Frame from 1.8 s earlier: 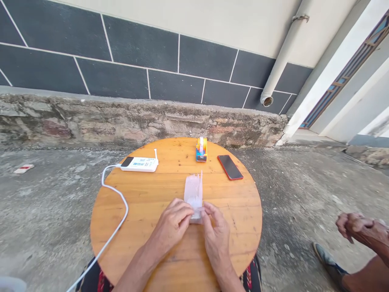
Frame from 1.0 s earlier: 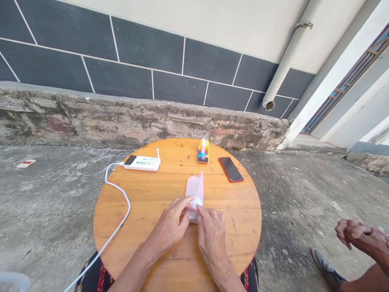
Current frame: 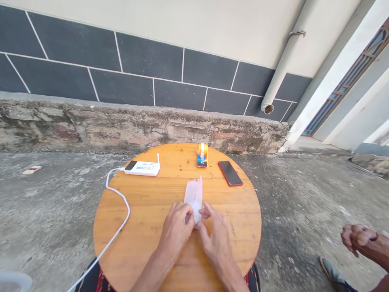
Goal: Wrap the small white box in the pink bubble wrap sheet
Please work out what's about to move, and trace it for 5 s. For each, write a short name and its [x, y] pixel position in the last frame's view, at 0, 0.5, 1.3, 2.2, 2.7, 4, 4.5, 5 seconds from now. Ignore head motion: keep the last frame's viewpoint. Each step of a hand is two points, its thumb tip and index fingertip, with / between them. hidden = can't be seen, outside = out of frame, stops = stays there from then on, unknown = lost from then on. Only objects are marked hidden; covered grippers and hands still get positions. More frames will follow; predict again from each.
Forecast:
small white box: [196, 213] [197, 212] [195, 213] [198, 217] [195, 222] [194, 239] [192, 239] [192, 243]
pink bubble wrap sheet: [194, 200] [195, 201] [194, 202] [197, 199] [193, 205] [191, 221] stops
left hand: [188, 215]/[192, 220] [188, 214]/[194, 219] [189, 215]/[196, 214] [190, 215]/[198, 214] [189, 224]/[199, 226] [184, 262]/[201, 233] [189, 248]/[200, 233] [189, 256]/[201, 236]
right hand: [204, 222]/[205, 203] [206, 199]/[196, 197] [193, 198]/[194, 206] [200, 227]/[194, 208] [200, 232]/[194, 210] [201, 250]/[190, 226] [196, 238]/[189, 231] [201, 251]/[192, 230]

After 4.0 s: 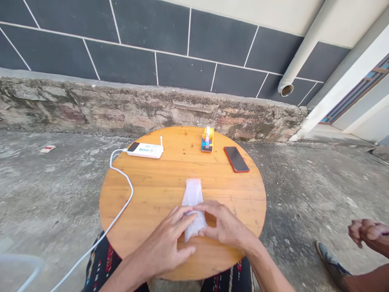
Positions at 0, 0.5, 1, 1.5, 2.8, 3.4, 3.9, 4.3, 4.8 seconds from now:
left hand: [185, 243]/[203, 218] [190, 231]/[202, 218] [190, 238]/[203, 221] [188, 242]/[200, 227] [189, 234]/[198, 222] [189, 229]/[197, 220] [184, 227]/[191, 204] [176, 202]/[180, 209] [181, 200]/[180, 206]
right hand: [203, 233]/[192, 211] [198, 222]/[191, 215] [203, 234]/[194, 214] [201, 202]/[196, 208] [202, 207]/[191, 200] [197, 230]/[189, 214] [196, 228]/[188, 215] [197, 229]/[189, 214] [199, 229]/[192, 218]

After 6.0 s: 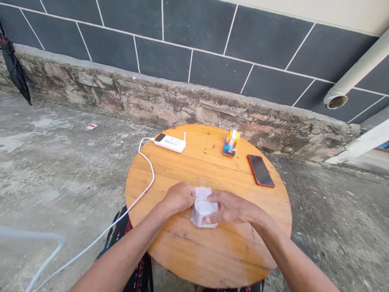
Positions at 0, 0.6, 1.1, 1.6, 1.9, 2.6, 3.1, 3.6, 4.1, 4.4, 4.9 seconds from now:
left hand: [193, 200]/[192, 205] [200, 202]/[200, 194] [202, 206]/[203, 200] [203, 208]/[201, 198] [203, 210]/[203, 203] [203, 208]/[205, 204] [202, 208]/[205, 202] [202, 209]/[204, 202] stops
right hand: [208, 221]/[209, 214] [207, 208]/[206, 200] [207, 206]/[208, 210] [217, 191]/[209, 191] [214, 194]/[207, 195] [259, 206]/[248, 198] [262, 199]/[249, 192] [211, 198]/[204, 201] [212, 194]/[205, 196] [215, 187]/[212, 191] [206, 192]/[201, 192]

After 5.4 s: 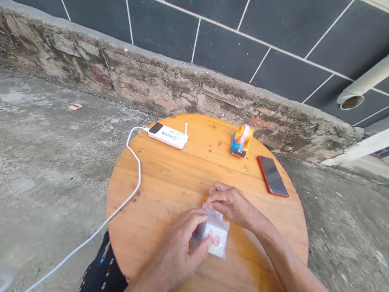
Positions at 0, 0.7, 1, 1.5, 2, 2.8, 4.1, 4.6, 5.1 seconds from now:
small white box: [215, 239] [214, 235] [214, 238] [214, 234] [214, 232] [216, 231] [211, 231] stops
left hand: [207, 238]/[211, 224] [209, 232]/[215, 220] [210, 232]/[214, 222] [209, 231]/[213, 226] [211, 228]/[215, 223] [214, 229]/[217, 223] [204, 248]/[215, 221] [206, 243]/[217, 219] [205, 242]/[216, 219]
right hand: [210, 203]/[206, 209] [215, 203]/[208, 203] [223, 193]/[219, 195] [218, 194]/[218, 200] [224, 199]/[221, 206] [223, 200]/[223, 210] [224, 215]/[217, 217] [224, 220]/[216, 225] [224, 225]/[214, 230]

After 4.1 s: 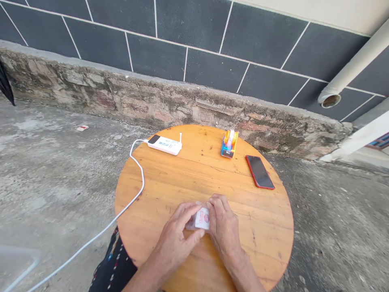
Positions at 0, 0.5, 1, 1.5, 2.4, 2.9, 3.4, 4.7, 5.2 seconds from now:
small white box: [202, 218] [203, 217] [203, 217] [205, 216] [205, 216] [208, 207] [212, 203] stops
pink bubble wrap sheet: [201, 218] [203, 218] [203, 219] [204, 219] [204, 219] [208, 210] [212, 205] stops
left hand: [196, 231]/[204, 208] [197, 226]/[205, 206] [196, 226]/[205, 207] [197, 226]/[205, 206] [197, 224]/[204, 207] [200, 216]/[206, 197] [206, 210]/[216, 196] [198, 211]/[198, 182] [192, 208]/[194, 180]
right hand: [211, 203]/[206, 206] [210, 206]/[204, 211] [211, 210]/[203, 216] [210, 212]/[206, 216] [226, 236]/[222, 215] [214, 221]/[217, 192] [215, 216]/[220, 191] [252, 252]/[249, 233] unknown

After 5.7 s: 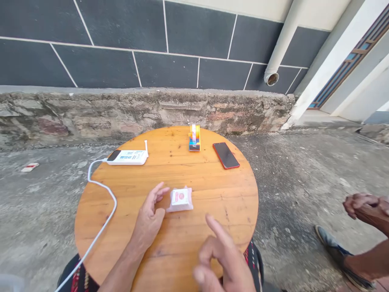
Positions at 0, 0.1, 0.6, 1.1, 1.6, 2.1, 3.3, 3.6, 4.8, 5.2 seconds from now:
left hand: [161, 212]/[162, 184] [161, 212]/[162, 185] [161, 205]/[162, 197] [159, 204]/[160, 197] [157, 205]/[161, 197] [168, 210]/[166, 187] [170, 211]/[171, 187] [170, 214]/[171, 188] [174, 211]/[170, 185] [160, 203]/[162, 186]
right hand: [203, 269]/[207, 225] [197, 248]/[199, 218] [196, 251]/[192, 249] [196, 254]/[198, 264] [196, 253]/[200, 270] [194, 245]/[198, 261] [184, 192]/[180, 192] [190, 186]/[188, 183] [185, 195]/[180, 189] [193, 207]/[187, 201]

